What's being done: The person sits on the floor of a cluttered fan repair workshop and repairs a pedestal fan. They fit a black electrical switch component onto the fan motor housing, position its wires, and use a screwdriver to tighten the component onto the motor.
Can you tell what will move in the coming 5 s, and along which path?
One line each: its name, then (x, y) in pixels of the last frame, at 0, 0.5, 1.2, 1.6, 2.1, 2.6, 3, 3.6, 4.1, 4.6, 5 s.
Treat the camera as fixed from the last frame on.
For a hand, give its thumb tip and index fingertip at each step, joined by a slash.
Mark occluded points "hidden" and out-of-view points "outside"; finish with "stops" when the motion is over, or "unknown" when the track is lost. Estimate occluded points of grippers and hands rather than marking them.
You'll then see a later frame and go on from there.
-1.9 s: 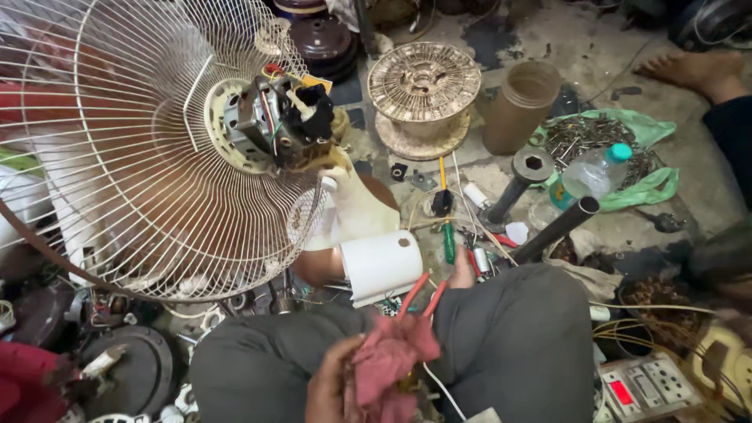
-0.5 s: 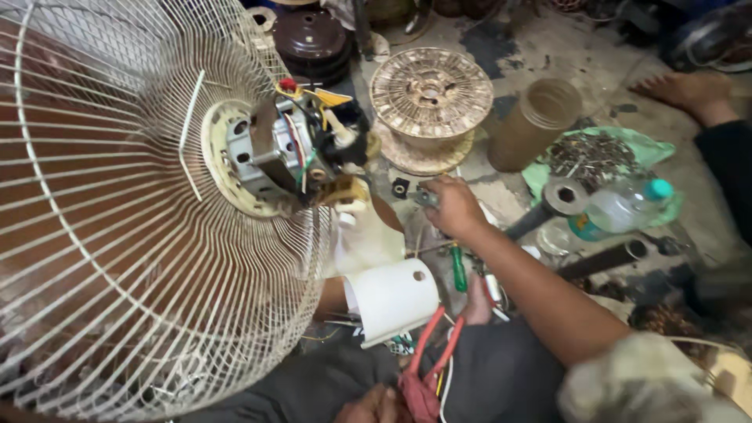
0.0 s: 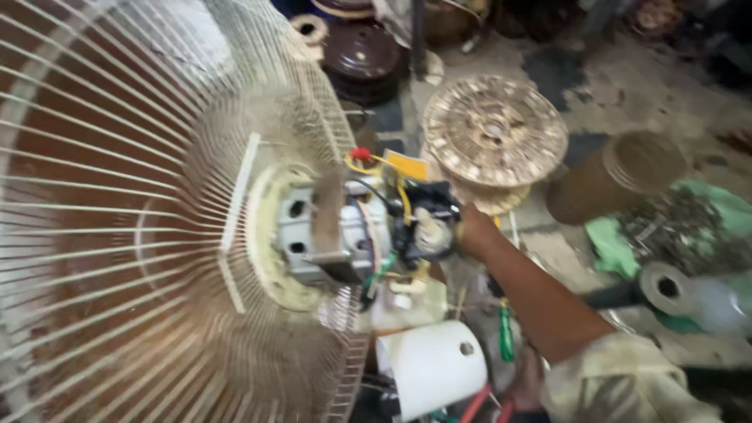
fan with white wire cage and brown blades: (223, 229) (223, 229) (206, 245) (205, 242) (198, 241) (194, 260) (200, 256) (195, 256) (190, 261) (185, 262) (184, 264)
black plastic switch cover plate: (463, 228) (482, 219) (543, 315) (543, 313) (538, 242) (431, 190) (429, 185) (428, 207) (421, 205) (426, 209) (426, 211)
right hand: (440, 243)/(448, 205) (464, 235)/(477, 202) (533, 327)/(554, 292) (528, 330)/(549, 295) (544, 288)/(554, 229) (416, 239)/(450, 165) (430, 219)/(444, 191) (461, 186)/(455, 176) (471, 189)/(452, 167) (462, 201)/(449, 176) (463, 200)/(450, 174)

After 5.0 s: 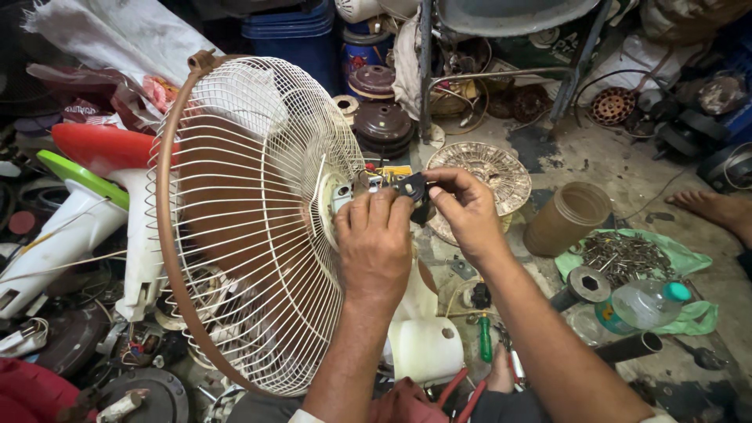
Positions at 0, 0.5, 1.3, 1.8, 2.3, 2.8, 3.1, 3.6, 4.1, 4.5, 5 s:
black plastic switch cover plate: (410, 188) (407, 190) (410, 190) (410, 189) (411, 189) (409, 191) (409, 191) (409, 191) (405, 195) (403, 194) (400, 210)
left hand: (404, 216)/(404, 201) (384, 223)/(385, 201) (404, 217)/(399, 204) (401, 220)/(400, 200) (400, 225)/(401, 206) (403, 222)/(399, 205) (401, 222)/(397, 202) (430, 323)/(386, 290) (428, 266)/(383, 255) (425, 255)/(397, 243) (410, 275)/(392, 256)
right hand: (433, 192)/(426, 178) (428, 185)/(418, 176) (432, 182)/(424, 174) (430, 179)/(420, 171) (429, 182)/(418, 172) (432, 187)/(416, 175) (436, 197)/(421, 160) (441, 199)/(430, 154) (412, 208)/(425, 185) (412, 209)/(422, 188) (394, 238)/(413, 182)

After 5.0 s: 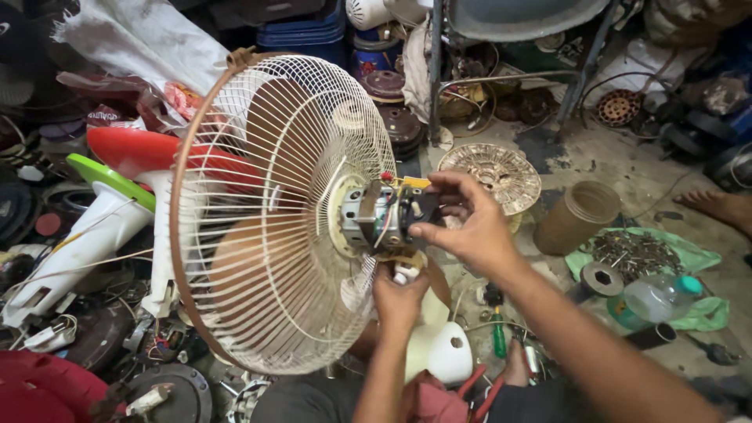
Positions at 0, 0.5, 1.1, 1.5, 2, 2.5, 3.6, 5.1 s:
fan with white wire cage and brown blades: (303, 215) (316, 189) (314, 182) (313, 180) (308, 179) (304, 183) (300, 188) (292, 191)
black plastic switch cover plate: (421, 206) (424, 200) (422, 199) (427, 198) (428, 196) (428, 197) (427, 195) (424, 190)
left hand: (427, 270)/(409, 252) (421, 268)/(407, 254) (409, 257)/(398, 230) (423, 217)/(415, 197) (424, 214)/(416, 200) (418, 224)/(426, 204) (413, 221)/(423, 203) (417, 206)/(415, 193)
right hand: (416, 232)/(432, 179) (418, 216)/(443, 182) (419, 221)/(439, 189) (455, 206)/(441, 195) (450, 203)/(438, 191) (442, 196)/(434, 186) (444, 197)/(438, 188) (442, 189)/(437, 182)

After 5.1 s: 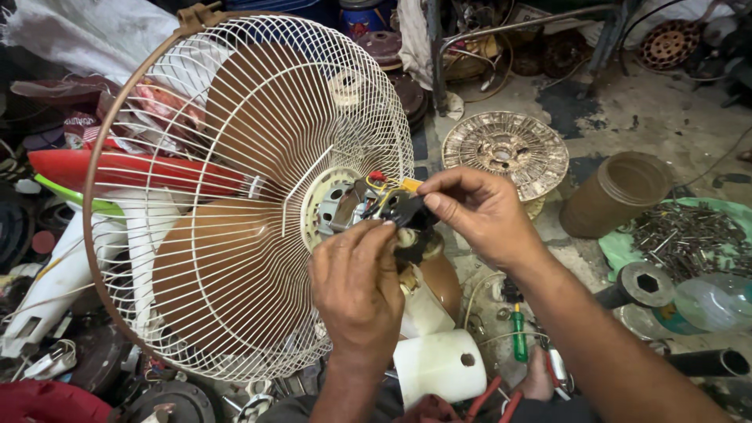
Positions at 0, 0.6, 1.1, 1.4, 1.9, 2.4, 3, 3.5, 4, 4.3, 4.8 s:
fan with white wire cage and brown blades: (264, 202) (266, 202) (266, 203) (267, 204) (291, 217) stops
black plastic switch cover plate: (405, 210) (403, 215) (403, 216) (405, 218) (409, 195) (575, 227) (585, 301) (585, 303) (522, 356) (478, 392) (478, 388)
left hand: (392, 240)/(385, 226) (383, 252)/(389, 232) (377, 255)/(384, 231) (378, 256)/(385, 234) (387, 224)/(388, 209) (388, 241)/(390, 224) (445, 382)/(450, 360) (453, 388)/(458, 366) (481, 399)/(466, 353) (467, 401)/(469, 378) (463, 398)/(474, 381)
right hand: (432, 201)/(425, 191) (431, 209)/(423, 193) (440, 212)/(428, 202) (445, 215)/(432, 207) (443, 202)/(435, 180) (597, 242)/(604, 230) (609, 313)/(614, 306) (610, 308)/(613, 303) (543, 353)/(540, 347) (497, 390)/(493, 383) (493, 393)/(492, 386)

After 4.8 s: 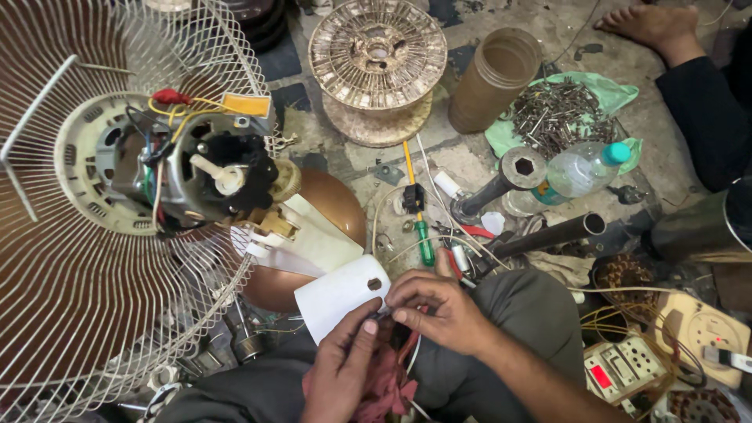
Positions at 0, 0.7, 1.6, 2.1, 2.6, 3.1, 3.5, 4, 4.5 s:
black plastic switch cover plate: (383, 313) (339, 302) (337, 319) (342, 325) (343, 325) (316, 327) (268, 345) (278, 341) (294, 334)
left hand: (371, 326)/(380, 306) (341, 320)/(342, 299) (337, 331)/(339, 316) (338, 335)/(338, 319) (339, 335)/(339, 320) (304, 341)/(313, 320) (239, 363)/(281, 340) (253, 365)/(284, 332) (272, 357)/(293, 327)
right hand: (396, 314)/(395, 307) (435, 187)/(432, 176) (238, 203)/(231, 163) (244, 177)/(255, 143) (254, 158)/(261, 146) (223, 213)/(242, 164) (230, 186)/(251, 147) (239, 174)/(240, 144) (249, 182)/(257, 151)

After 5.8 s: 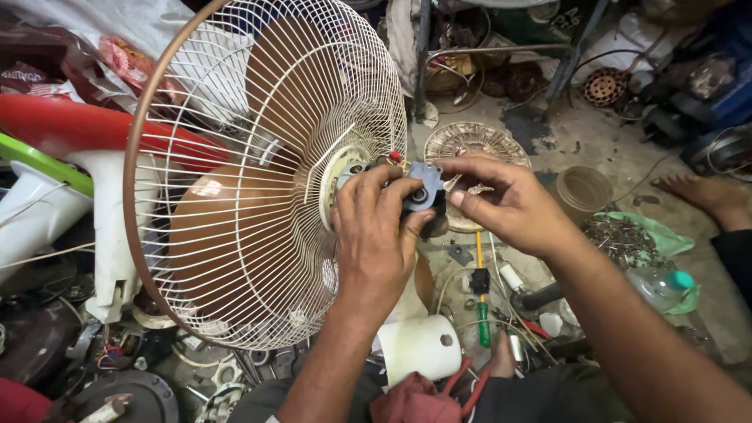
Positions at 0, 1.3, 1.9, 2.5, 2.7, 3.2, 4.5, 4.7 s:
fan with white wire cage and brown blades: (282, 182) (277, 179) (274, 184) (286, 189) (285, 195) (296, 195) (272, 182) (271, 182)
left hand: (430, 215)/(413, 181) (431, 221)/(411, 209) (429, 231)/(429, 208) (422, 231)/(432, 206) (417, 231)/(432, 212) (417, 228)/(433, 211) (425, 235)/(427, 215) (423, 237)/(427, 216)
right hand: (457, 198)/(441, 170) (446, 206)/(431, 185) (444, 206)/(430, 186) (461, 206)/(454, 184) (512, 205)/(512, 192) (459, 244)/(447, 239) (437, 183)/(431, 177) (439, 188)/(432, 183)

